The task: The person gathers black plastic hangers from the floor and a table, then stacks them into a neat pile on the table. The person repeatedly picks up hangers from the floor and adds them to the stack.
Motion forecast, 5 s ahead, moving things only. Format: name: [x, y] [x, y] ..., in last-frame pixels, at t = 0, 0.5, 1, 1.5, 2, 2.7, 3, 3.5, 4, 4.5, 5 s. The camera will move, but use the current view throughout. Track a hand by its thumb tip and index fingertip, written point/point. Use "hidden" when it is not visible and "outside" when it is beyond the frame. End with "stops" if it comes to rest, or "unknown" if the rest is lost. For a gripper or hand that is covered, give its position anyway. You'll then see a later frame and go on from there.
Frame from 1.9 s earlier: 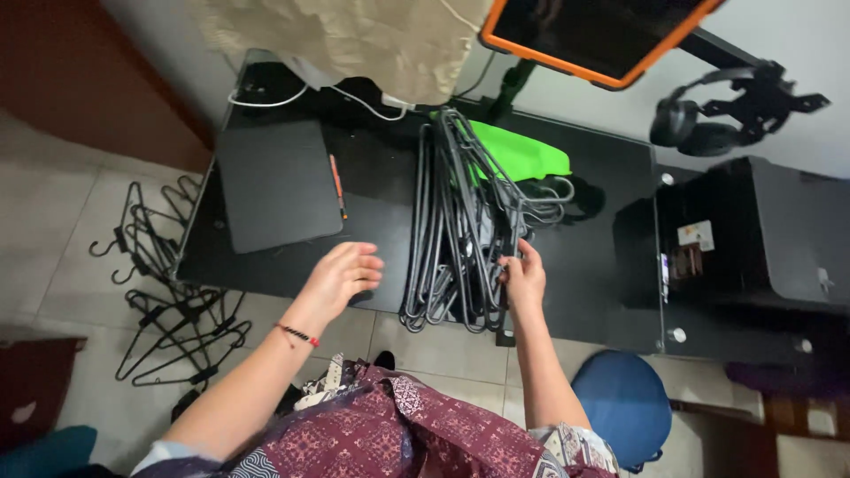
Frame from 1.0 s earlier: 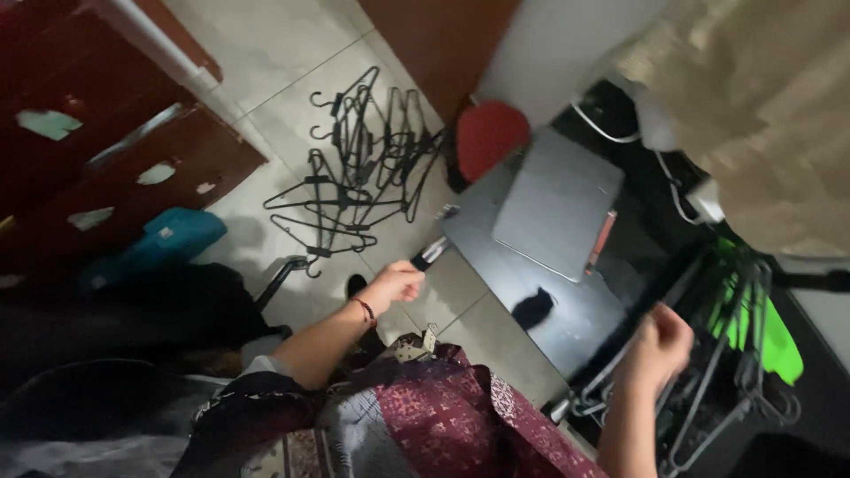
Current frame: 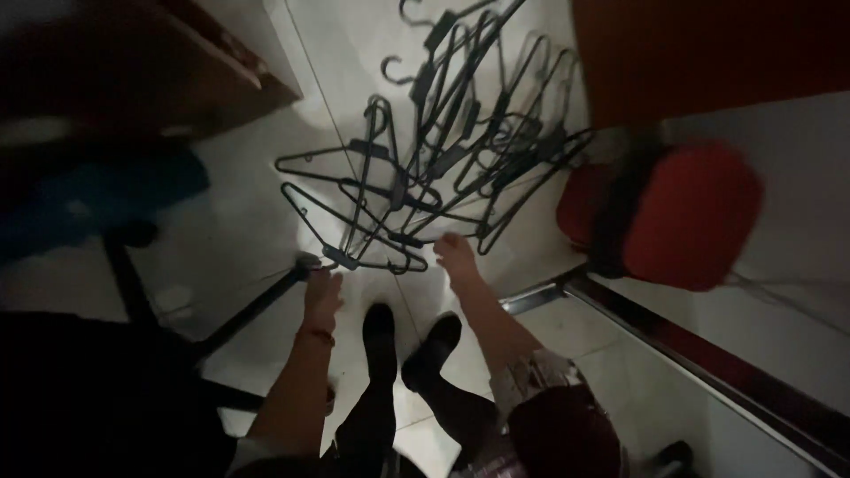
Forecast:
bunch of black plastic hangers: [379, 186] [398, 181] [400, 186] [406, 200] [410, 172] [426, 178] hidden hidden hidden hidden hidden
left hand: [339, 271]/[325, 273] [355, 235]/[346, 232] [369, 239]/[361, 247] [398, 234]/[386, 241] [397, 232]/[394, 229] [446, 256]/[415, 216] [493, 233]/[453, 171] unknown
right hand: [436, 240]/[446, 236] [458, 155]/[460, 158] [429, 193]/[433, 193] [412, 238]/[418, 226] [444, 242]/[443, 231] [499, 308]/[506, 301] [588, 322]/[576, 309] unknown

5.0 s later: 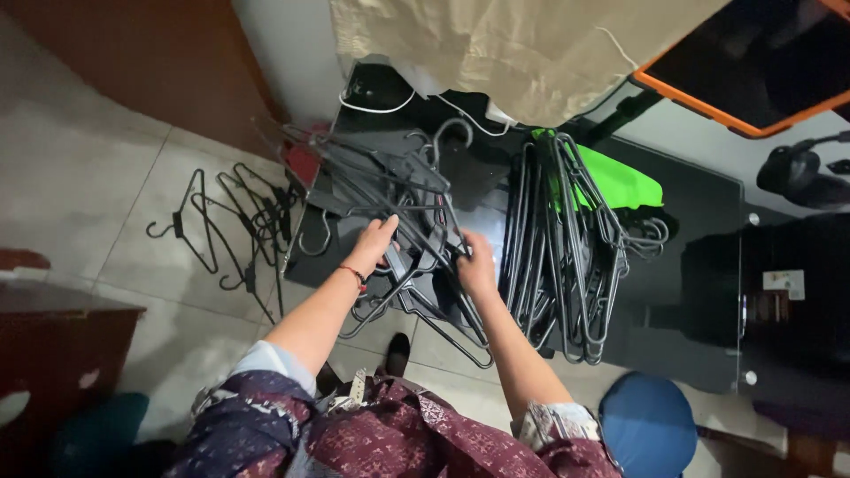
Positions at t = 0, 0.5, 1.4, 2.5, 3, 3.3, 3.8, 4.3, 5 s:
bunch of black plastic hangers: [405, 219] [403, 224] [466, 252] stops
black plastic hanger: hidden [456, 210] [613, 236] [622, 249] hidden hidden hidden hidden hidden
black plastic hanger: hidden hidden [372, 178] [540, 225] [537, 232] [580, 196] [617, 242] [599, 232] [602, 248]
black plastic hanger: hidden hidden hidden hidden hidden hidden [453, 211] [438, 215] [438, 220]
left hand: [398, 218]/[393, 230] [398, 221]/[391, 217] [355, 219]/[317, 187] [387, 234]/[405, 211] [511, 241]/[506, 243] [575, 240]/[577, 250] [452, 258]/[449, 248] [405, 276]/[392, 255] [395, 268]/[387, 255]
right hand: [462, 259]/[457, 229] [466, 291]/[475, 274] [618, 322]/[639, 305] [603, 330]/[602, 301] [630, 332]/[615, 285] [568, 299]/[595, 267] [641, 296]/[655, 275] [621, 278]/[633, 266] [428, 275]/[436, 246]

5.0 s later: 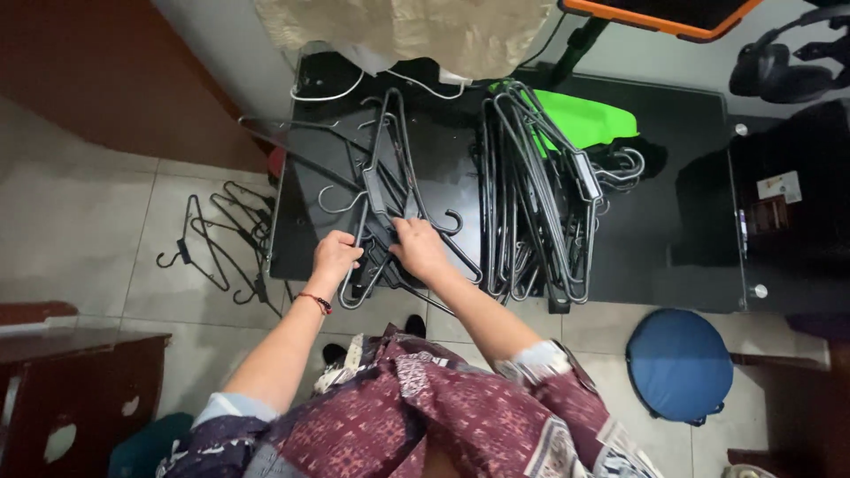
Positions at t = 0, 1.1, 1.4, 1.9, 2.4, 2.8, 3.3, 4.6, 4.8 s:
black plastic hanger: [385, 193] [557, 183] [564, 180] [568, 180] hidden hidden hidden hidden hidden
black plastic hanger: [385, 206] [369, 209] [386, 208] [453, 183] [561, 188] [545, 193] [546, 193] hidden hidden
black plastic hanger: [332, 153] [332, 153] [332, 153] [332, 153] [350, 156] [322, 158] [339, 160] [559, 176] [557, 174]
black plastic hanger: hidden hidden hidden hidden hidden [383, 222] [383, 222] [389, 204] [390, 207]
left hand: [362, 250]/[354, 240] [347, 254]/[343, 249] [363, 245]/[359, 242] [427, 255]/[425, 243] [381, 216]/[384, 204] [372, 213]/[372, 213] [380, 213]/[379, 208] [372, 218]/[344, 207] [368, 230]/[346, 209]
right hand: [392, 249]/[393, 220] [585, 225]/[590, 217] [594, 223]/[599, 219] [450, 236]/[463, 212] [584, 222]/[580, 211] [576, 228]/[589, 217] [544, 220]/[548, 204] [594, 233]/[600, 230] [588, 230]/[596, 223]

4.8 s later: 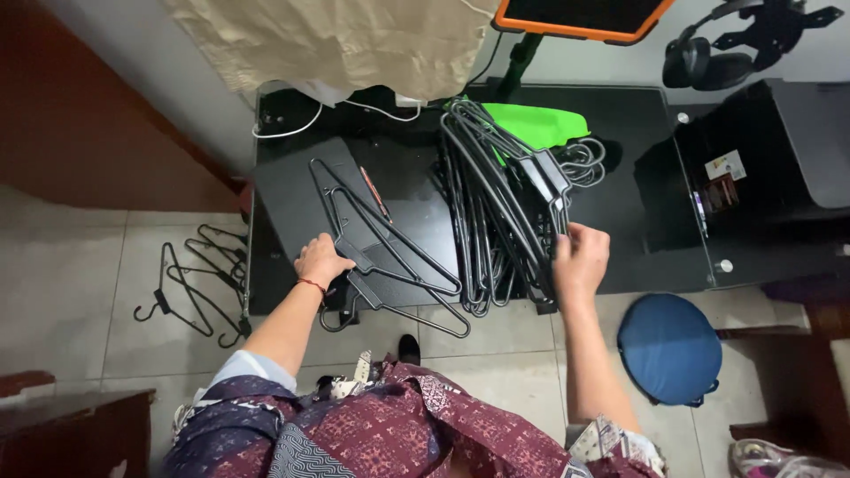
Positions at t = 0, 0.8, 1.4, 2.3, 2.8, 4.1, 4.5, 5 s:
black plastic hanger: [372, 239] [374, 208] [443, 246] [511, 197] [525, 187] [535, 193] [535, 193] hidden
black plastic hanger: [382, 279] [382, 279] [382, 279] [382, 279] [384, 265] [376, 233] [438, 180] [501, 223]
left hand: [353, 265]/[329, 246] [340, 221]/[336, 219] [435, 262]/[457, 257] [465, 173]/[453, 144] [361, 286]/[343, 274] [344, 221]/[344, 205] [386, 163]/[368, 125] [393, 167]/[393, 134]
right hand: [562, 237]/[567, 229] [412, 261]/[411, 251] [486, 202]/[485, 183] [556, 268]/[563, 237] [582, 248]/[592, 235] [460, 245]/[459, 222] [449, 271]/[450, 233] [553, 241]/[552, 223]

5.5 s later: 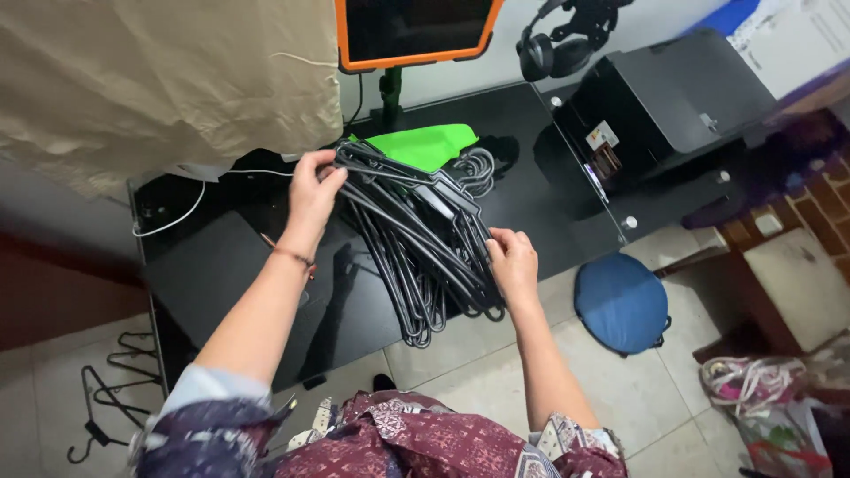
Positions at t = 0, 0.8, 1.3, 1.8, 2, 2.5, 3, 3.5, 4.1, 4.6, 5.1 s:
bunch of black plastic hangers: [122, 385] [122, 385] [122, 385] [122, 385] [122, 385] [122, 385] [122, 385] [167, 415] [167, 405] [165, 418] [160, 423]
dark gray tablet: [219, 279] [246, 283] [278, 241] [289, 233] [289, 233] [289, 233] hidden hidden hidden hidden hidden
orange pen: [270, 242] [296, 255] [336, 239] [340, 229] [340, 229] [340, 229] hidden hidden hidden hidden hidden
left hand: [345, 171]/[334, 153] [298, 323]/[256, 297] [308, 283]/[277, 245] [213, 396]/[181, 394] outside outside [216, 471]/[213, 471] [212, 435]/[199, 439] [238, 427]/[243, 428] [224, 456]/[228, 467] [215, 446]/[223, 448]
right hand: [488, 242]/[490, 231] [509, 231]/[511, 217] [443, 251]/[439, 239] [276, 279]/[261, 271] [197, 343]/[186, 336] [173, 465]/[173, 451] [248, 418]/[258, 398] [251, 369]/[255, 363] [253, 363]/[257, 362] [272, 360]/[275, 360] [249, 369]/[258, 370]

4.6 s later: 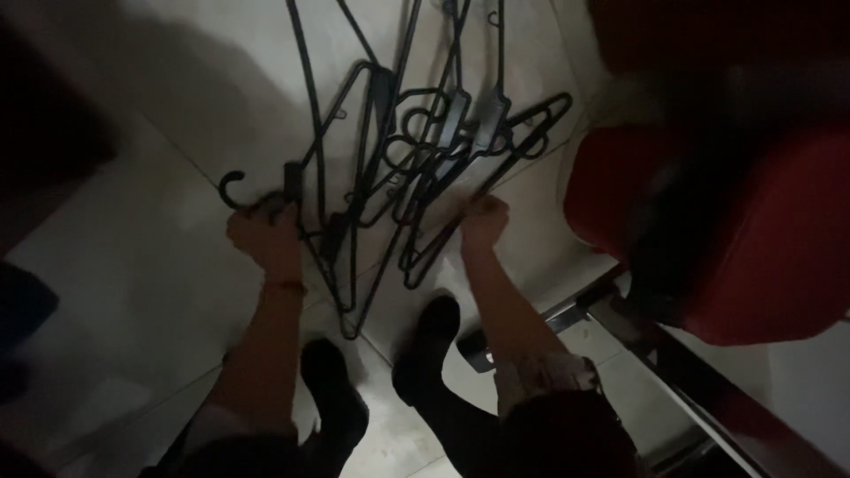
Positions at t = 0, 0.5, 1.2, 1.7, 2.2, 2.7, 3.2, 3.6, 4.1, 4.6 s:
bunch of black plastic hangers: [405, 153] [395, 138] [396, 123] [389, 123] [379, 107] [358, 112] [344, 117] [342, 130] [362, 134] hidden
left hand: [287, 195]/[267, 205] [307, 169]/[305, 179] [355, 173]/[336, 169] [306, 139]/[288, 147] [370, 151]/[329, 138] [368, 177]/[353, 188] [355, 174]/[315, 165] [356, 168]/[325, 170] [380, 225]/[337, 213] unknown
right hand: [473, 207]/[474, 213] [465, 182]/[457, 189] [450, 185]/[442, 191] [458, 148]/[471, 148] [401, 152]/[414, 147] [381, 176]/[382, 166] [373, 180]/[370, 178] [345, 195]/[344, 188] [374, 246]/[363, 217] unknown

